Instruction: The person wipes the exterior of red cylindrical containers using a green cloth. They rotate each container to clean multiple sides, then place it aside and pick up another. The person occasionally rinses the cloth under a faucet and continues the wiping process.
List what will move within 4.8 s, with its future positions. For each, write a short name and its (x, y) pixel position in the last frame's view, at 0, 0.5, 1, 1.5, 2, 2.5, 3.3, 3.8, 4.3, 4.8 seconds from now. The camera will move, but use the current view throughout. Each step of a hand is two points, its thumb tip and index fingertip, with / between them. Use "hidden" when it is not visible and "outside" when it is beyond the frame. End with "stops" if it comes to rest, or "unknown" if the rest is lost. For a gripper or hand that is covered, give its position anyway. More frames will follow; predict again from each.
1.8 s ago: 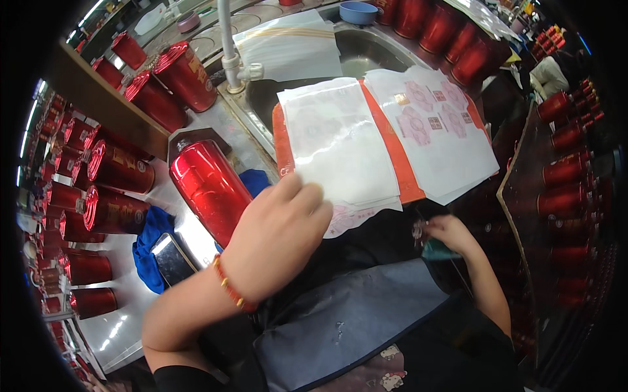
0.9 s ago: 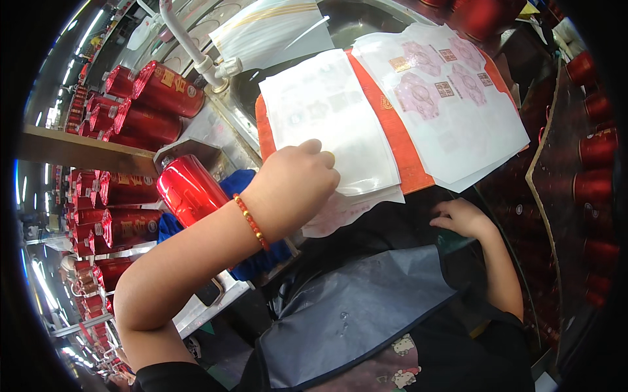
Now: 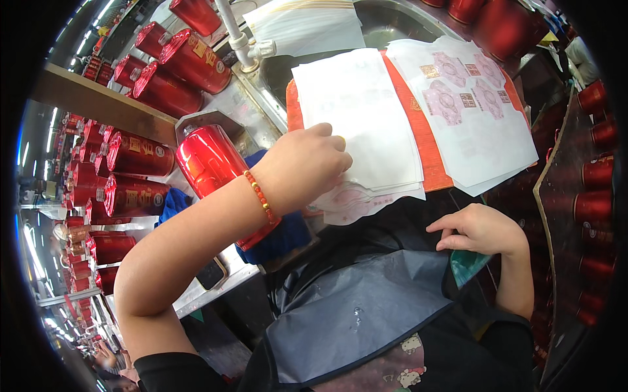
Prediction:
red glossy bottle: (218, 173) (218, 173) (218, 173) (218, 173) (218, 173) (234, 185) (243, 185) (240, 182) (230, 184) (242, 181)
green squeegee card: (467, 265) (465, 257) (515, 223) (506, 250) (465, 203) (457, 137) (363, 50) (309, 142) (259, 192) (245, 175)
white paper cover sheet: (356, 120) (356, 121) (481, 147) (468, 244) hidden hidden hidden hidden hidden hidden
gold-lettered decal: hidden hidden hidden (341, 71) (341, 71) (341, 71) (358, 73) (278, 116) (246, 188) (247, 180)
left hand: (333, 176)/(333, 172) (338, 170)/(336, 167) (428, 108)/(443, 84) (119, 269)/(116, 242) (178, 254)/(174, 235) (307, 259)/(209, 206) (290, 242)/(209, 195) (295, 232)/(202, 188) (294, 254)/(201, 185) (252, 212)/(215, 180)
right hand: (440, 248)/(433, 232) (435, 232)/(425, 210) (529, 142)/(524, 135) (502, 221)/(504, 224) (466, 178)/(468, 169) (414, 95)/(434, 122) (333, 57)/(337, 54) (281, 96)/(272, 95) (226, 167)/(227, 160) (211, 153)/(215, 146)

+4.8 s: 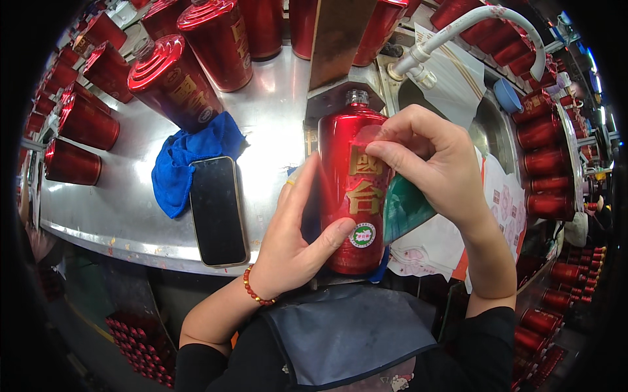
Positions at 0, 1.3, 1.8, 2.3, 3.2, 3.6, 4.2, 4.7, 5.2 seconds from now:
green squeegee card: (405, 208) (427, 191) (420, 204) (416, 230) (396, 233) (411, 218) (412, 224) (401, 259) (392, 233)
gold-lettered decal: (364, 191) (364, 183) (360, 183) (355, 178) (350, 170) (356, 171) (373, 169) (396, 170) (395, 165)
left hand: (350, 226)/(312, 155) (329, 170)/(303, 126) (335, 142)/(319, 115) (319, 195)/(308, 151) (339, 226)/(309, 161) (343, 226)/(309, 159) (361, 255)/(316, 153) (369, 251)/(327, 157) (365, 249)/(324, 162)
right hand: (375, 149)/(381, 144) (392, 122)/(395, 110) (388, 141)/(381, 118) (389, 173)/(379, 150) (406, 222)/(407, 192) (408, 220)/(410, 201) (415, 239)/(413, 225) (401, 275)/(394, 258) (396, 259)/(372, 241)

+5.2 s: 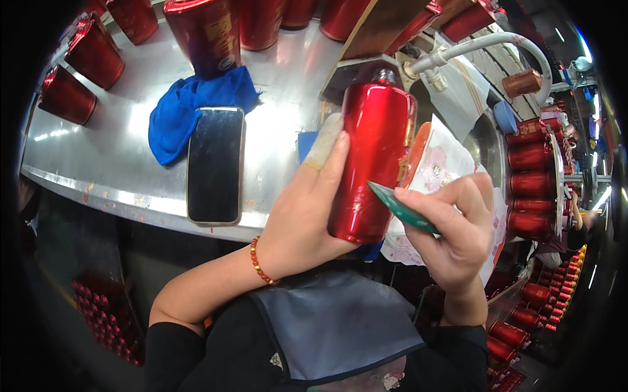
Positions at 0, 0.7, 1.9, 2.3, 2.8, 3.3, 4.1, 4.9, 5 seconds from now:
red glossy bottle: (371, 159) (363, 161) (361, 161) (360, 162) (366, 160) (362, 159) (354, 161) (364, 159) (371, 157)
green squeegee card: (400, 208) (434, 108) (420, 100) (442, 98) (370, 205) (384, 189) (414, 165) (404, 181) (367, 240)
gold-lettered decal: (407, 147) (381, 159) (374, 158) (373, 156) (378, 154) (376, 149) (362, 150) (380, 151) (385, 151)
left hand: (363, 226)/(347, 126) (352, 240)/(333, 128) (348, 239)/(338, 132) (346, 241)/(332, 128) (342, 238)/(333, 132) (345, 235)/(332, 128) (338, 241)/(325, 136) (342, 234)/(331, 131) (346, 233)/(337, 130)
right hand: (397, 237)/(384, 210) (425, 120)/(427, 100) (424, 102)/(423, 82) (428, 115)/(430, 95) (383, 224)/(375, 204) (387, 229)/(387, 195) (415, 161)/(411, 152) (407, 206)/(408, 180) (383, 257)/(377, 237)

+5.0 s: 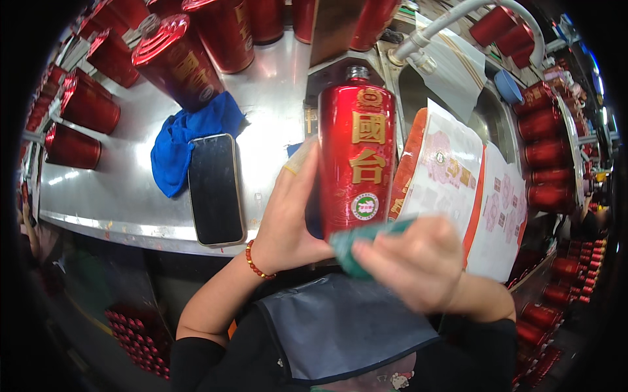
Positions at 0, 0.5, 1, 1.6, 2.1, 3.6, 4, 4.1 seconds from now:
red glossy bottle: (357, 160) (347, 165) (344, 166) (346, 164) (349, 162) (357, 155) stops
green squeegee card: (361, 246) (375, 223) (366, 218) (345, 266) (388, 183) (382, 150) (409, 149) (361, 245)
left hand: (350, 237)/(317, 139) (355, 231)/(333, 151) (357, 230)/(334, 152) (354, 236)/(324, 149) (343, 241)/(320, 149) (266, 216)/(230, 141) (167, 152)/(165, 127) (170, 147)/(171, 128)
right hand: (383, 260)/(369, 242) (387, 252)/(368, 233) (383, 256)/(358, 231) (380, 256)/(351, 242) (407, 208)/(384, 178) (401, 161)/(391, 143) (397, 173)/(396, 155) (375, 243)/(367, 236)

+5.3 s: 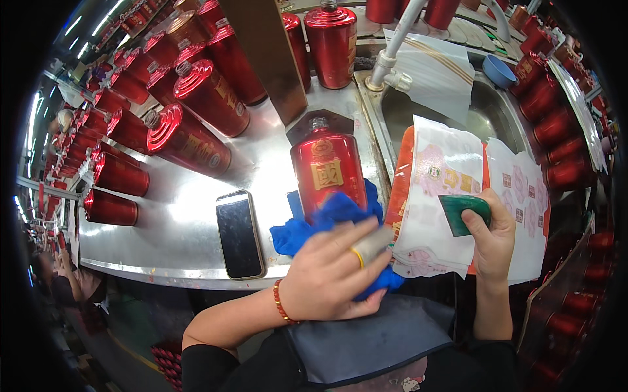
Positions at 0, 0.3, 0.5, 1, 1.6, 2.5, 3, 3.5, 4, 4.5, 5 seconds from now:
red glossy bottle: (330, 181) (330, 181) (330, 181) (330, 181) (328, 198) (324, 200) (329, 204) stops
green squeegee card: (463, 213) (463, 204) (462, 203) (352, 195) (349, 193) (347, 207) (372, 276) (370, 296) (525, 197) (523, 176) (514, 136)
crumpled blue cloth: (334, 235) (337, 193) (340, 254) (183, 216) stops
gold-lettered decal: (328, 179) (328, 179) (328, 179) (328, 179) (330, 191) (328, 192) (333, 195) (335, 191) hidden hidden hidden
small pink decal: hidden hidden hidden hidden hidden hidden hidden hidden (510, 180) (508, 174) (503, 133)
left hand: (376, 282)/(388, 248) (381, 242)/(387, 209) (368, 307)/(368, 286) (202, 227)/(163, 203) (375, 270)/(313, 188) (374, 268)/(300, 184) (372, 265)/(300, 179) (359, 270)/(317, 202) (351, 279)/(287, 201) stops
right hand: (461, 213)/(464, 204) (460, 204)/(463, 196) (457, 203)/(461, 196) (385, 190)/(357, 172) (380, 189)/(352, 168) (375, 214)/(344, 200) (393, 269)/(375, 258) (388, 293)/(380, 262) (507, 176)/(515, 169) (501, 175)/(495, 145) (499, 128)/(502, 134)

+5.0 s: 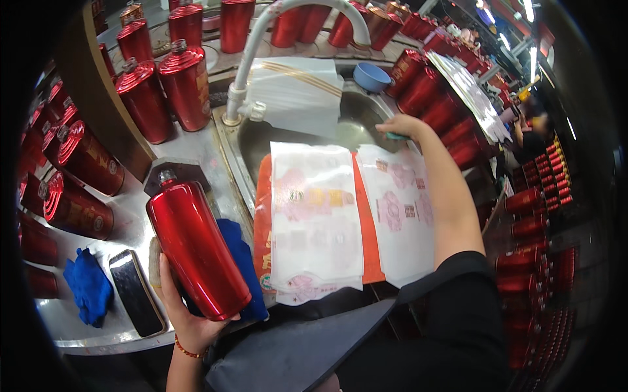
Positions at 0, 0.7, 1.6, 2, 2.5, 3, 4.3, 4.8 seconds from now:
red glossy bottle: (197, 249) (196, 249) (196, 249) (194, 249) (197, 247) (198, 246) (167, 258) (167, 258)
green squeegee card: (394, 135) (426, 154) (404, 151) (426, 195) (416, 197) (407, 164) (373, 289) (364, 297)
small pink decal: (383, 135) (392, 155) (387, 154) (391, 169) (391, 168) (391, 162) (280, 249) (278, 281)
left hand: (244, 318)/(159, 255) (240, 318)/(154, 258) (240, 320)/(155, 258) (239, 318)/(152, 257) (240, 318)/(157, 253) (242, 314)/(157, 253) (303, 263)/(287, 223) (265, 279)/(267, 266)
right hand: (377, 132)/(382, 137) (392, 148)/(400, 159) (381, 151)/(380, 148) (400, 198)/(395, 181) (393, 193)/(394, 175) (384, 155)/(379, 145) (322, 229)/(311, 223) (302, 265)/(284, 253)

